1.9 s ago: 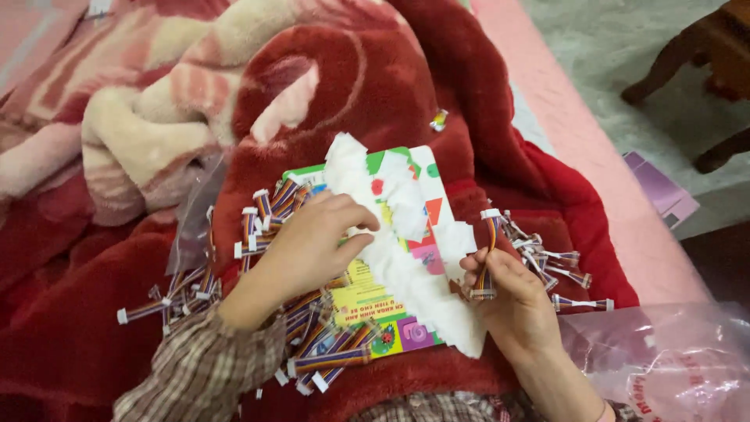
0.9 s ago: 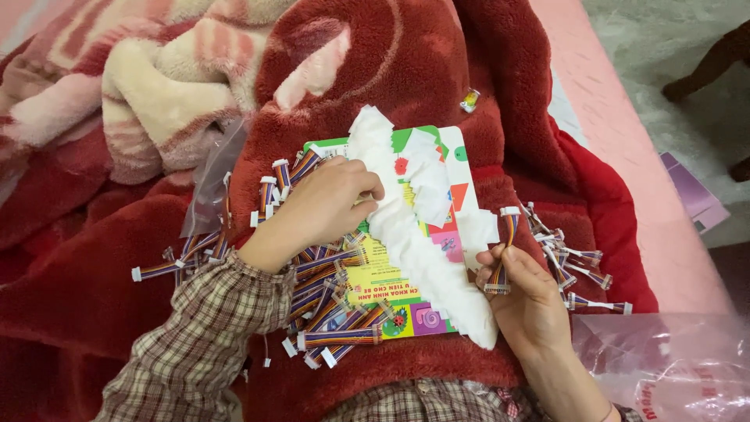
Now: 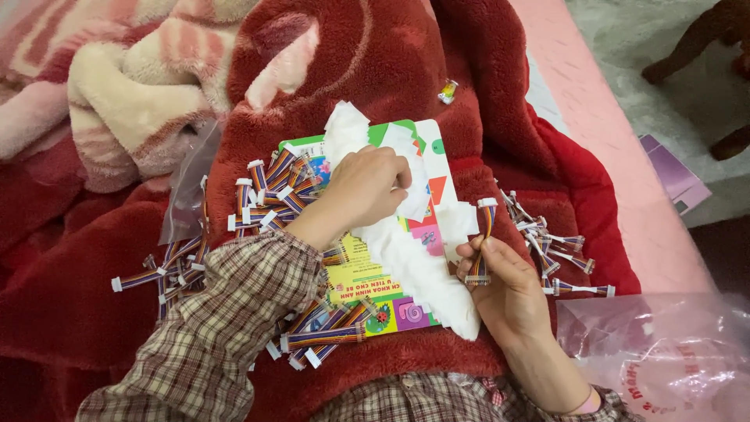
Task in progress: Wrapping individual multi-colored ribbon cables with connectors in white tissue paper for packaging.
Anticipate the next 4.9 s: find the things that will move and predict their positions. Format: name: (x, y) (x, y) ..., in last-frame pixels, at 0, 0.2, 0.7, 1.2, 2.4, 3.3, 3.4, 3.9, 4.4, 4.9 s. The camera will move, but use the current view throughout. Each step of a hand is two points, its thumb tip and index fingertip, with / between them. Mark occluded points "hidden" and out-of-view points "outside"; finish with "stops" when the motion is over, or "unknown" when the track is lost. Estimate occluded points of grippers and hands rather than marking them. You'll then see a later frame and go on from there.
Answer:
multi-colored ribbon cable with white connectors: (482, 241) (482, 242) (482, 240) (483, 241) (481, 239) (481, 241) (479, 240) (437, 161) (433, 159) (424, 159)
right hand: (489, 244)/(477, 241) (489, 242)/(477, 241) (490, 241)/(478, 240) (489, 242)/(477, 241) (488, 238)/(475, 237) (487, 240)/(474, 239) (487, 239)/(474, 238) (436, 159)/(428, 176) (429, 158)/(422, 176) (424, 162)/(420, 175)

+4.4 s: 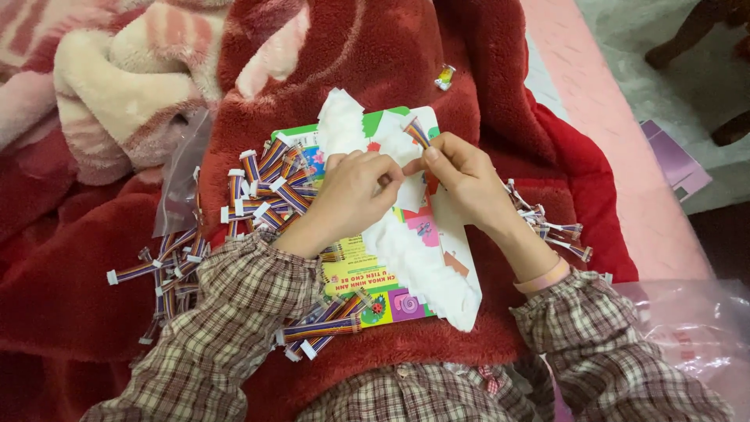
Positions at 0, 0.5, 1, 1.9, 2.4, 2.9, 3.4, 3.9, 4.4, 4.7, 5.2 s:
multi-colored ribbon cable with white connectors: (431, 151) (421, 151) (415, 167) (441, 190) (407, 228) (403, 230) (406, 231) (393, 270) (401, 278) (398, 278) (394, 274)
small white tissue paper square: hidden hidden hidden (393, 233) (398, 240) (392, 234) (404, 228) (393, 248) (390, 274) (397, 278) (392, 274)
left hand: (395, 188)/(396, 186) (401, 180)/(401, 179) (430, 237)/(425, 238) (379, 227)/(378, 237) (405, 240)/(383, 244) (401, 242)/(380, 249) (370, 208)/(382, 219) (368, 307)/(385, 282) (373, 289)/(371, 286) (375, 296)/(376, 290) (370, 280)/(367, 276)
right hand: (427, 150)/(420, 168) (422, 154)/(418, 167) (411, 167)/(412, 175) (449, 202)/(433, 201) (416, 246)/(396, 224) (416, 260)/(399, 240) (417, 255)/(416, 245) (412, 287)/(412, 279) (405, 297)/(412, 276) (407, 292)/(398, 281) (410, 292)/(404, 278)

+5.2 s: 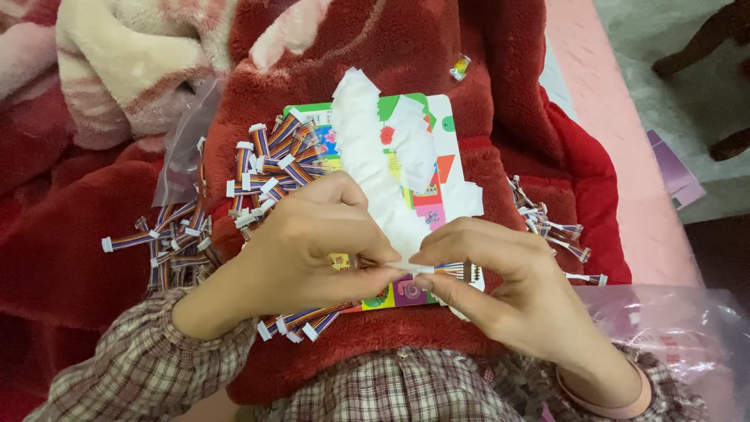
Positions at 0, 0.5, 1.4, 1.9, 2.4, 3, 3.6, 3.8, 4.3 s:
multi-colored ribbon cable with white connectors: (412, 268) (404, 262) (399, 266) (422, 272) (416, 280) (427, 291) (470, 277) (563, 204) hidden
small white tissue paper square: (410, 268) (403, 262) (396, 266) (419, 272) (409, 279) (424, 293) (467, 278) (562, 201) hidden
left hand: (387, 272)/(386, 269) (386, 274)/(392, 268) (391, 271)/(400, 261) (392, 280)/(408, 261) (410, 285)/(423, 237) (401, 299)/(409, 294) (408, 300)/(406, 269) (375, 279)/(380, 233) (330, 299)/(324, 296)
right hand: (427, 288)/(422, 273) (431, 288)/(413, 264) (428, 269)/(414, 255) (431, 285)/(422, 267) (433, 298)/(440, 287) (441, 302)/(408, 268) (452, 295)/(445, 284) (572, 215)/(568, 209) (539, 199)/(555, 168)

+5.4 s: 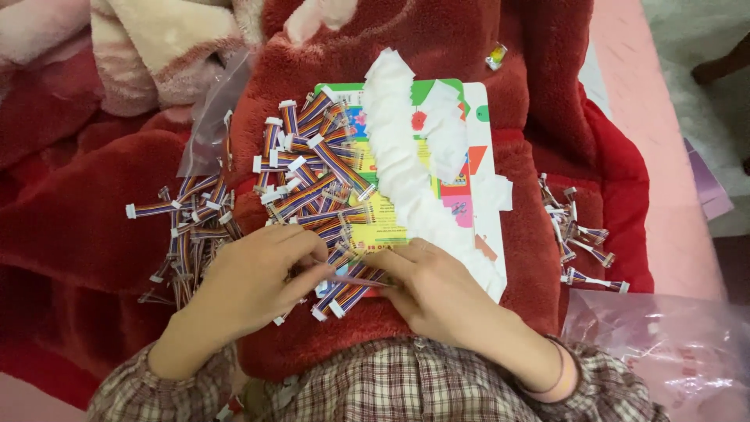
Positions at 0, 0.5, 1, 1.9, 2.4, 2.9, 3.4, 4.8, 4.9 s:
multi-colored ribbon cable with white connectors: (357, 281) (394, 255) (420, 252) (494, 143) (498, 132) (514, 131) (522, 109) (508, 73) (508, 76)
left hand: (328, 272)/(321, 265) (369, 247)/(378, 207) (407, 228)/(405, 190) (428, 155)/(430, 152) (422, 124)/(429, 123) (427, 118)/(434, 117) (426, 106)/(436, 99) (428, 68)/(437, 63) (428, 76)/(437, 73)
right hand: (389, 293)/(367, 262) (404, 286)/(397, 290) (427, 264)/(398, 285) (492, 144)/(480, 152) (500, 130)/(488, 140) (518, 126)/(507, 136) (529, 112)/(514, 121) (516, 81)/(504, 88) (517, 82)/(504, 89)

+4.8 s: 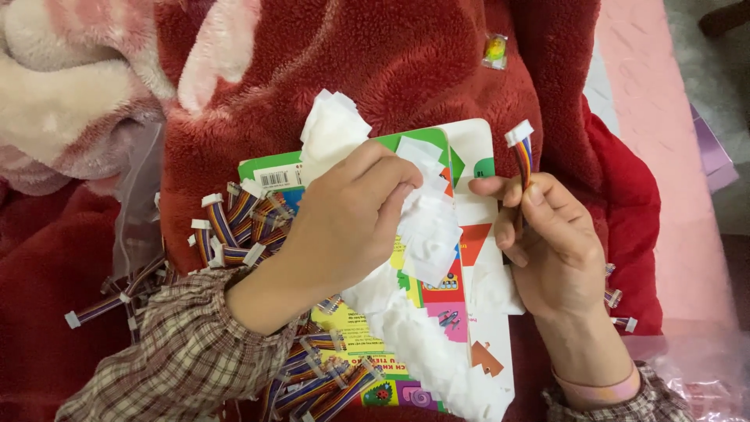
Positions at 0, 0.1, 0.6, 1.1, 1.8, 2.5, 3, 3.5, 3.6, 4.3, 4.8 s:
multi-colored ribbon cable with white connectors: (524, 178) (523, 181) (514, 181) (460, 173) (481, 196) (523, 278) (521, 284) (512, 285) (507, 287) (517, 408) outside
left hand: (404, 189)/(416, 185) (405, 198)/(417, 197) (417, 186)/(413, 181) (419, 200)/(431, 178) (449, 356)/(474, 343) (440, 267)/(476, 219) (447, 269)/(466, 236) (445, 263)/(443, 257) (454, 267)/(446, 261) outside/(427, 419) outside
right hand: (536, 191)/(517, 200) (536, 192)/(518, 200) (522, 190)/(506, 199) (464, 179)/(454, 193) (485, 205)/(458, 210) (525, 289)/(499, 285) (523, 291)/(497, 292) (515, 294)/(491, 290) (503, 296)/(483, 292) (539, 421)/outside outside

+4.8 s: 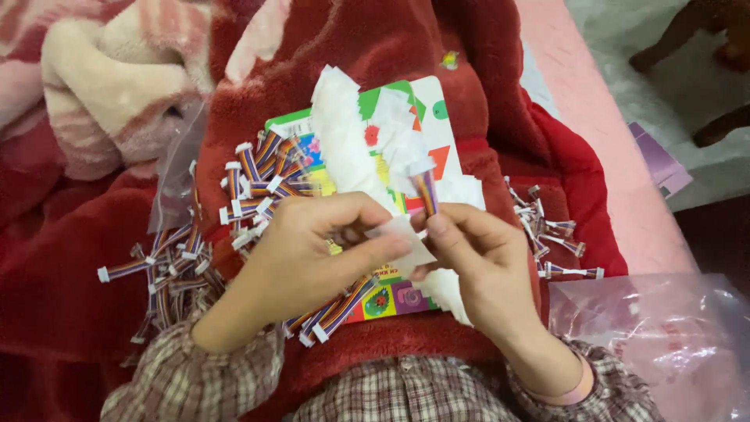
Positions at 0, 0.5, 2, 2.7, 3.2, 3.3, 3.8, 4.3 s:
multi-colored ribbon cable with white connectors: (431, 213) (409, 231) (395, 260) (414, 271) (410, 281) (400, 274) (398, 265) (391, 272)
small white tissue paper square: (401, 244) (400, 239) (398, 243) (411, 271) (404, 281) (400, 274) (396, 264) (388, 272)
left hand: (393, 248)/(393, 243) (406, 237)/(397, 245) (388, 282)/(393, 268) (391, 287)/(391, 284) (392, 289)/(381, 284) (386, 280)/(380, 277) (389, 268)/(391, 261) (388, 275)/(385, 272)
right hand: (437, 224)/(418, 220) (418, 254)/(401, 235) (421, 274)/(420, 265) (421, 283)/(416, 276) (417, 306)/(419, 290) (415, 290)/(415, 277) (417, 277)/(412, 261) (417, 279)/(402, 269)

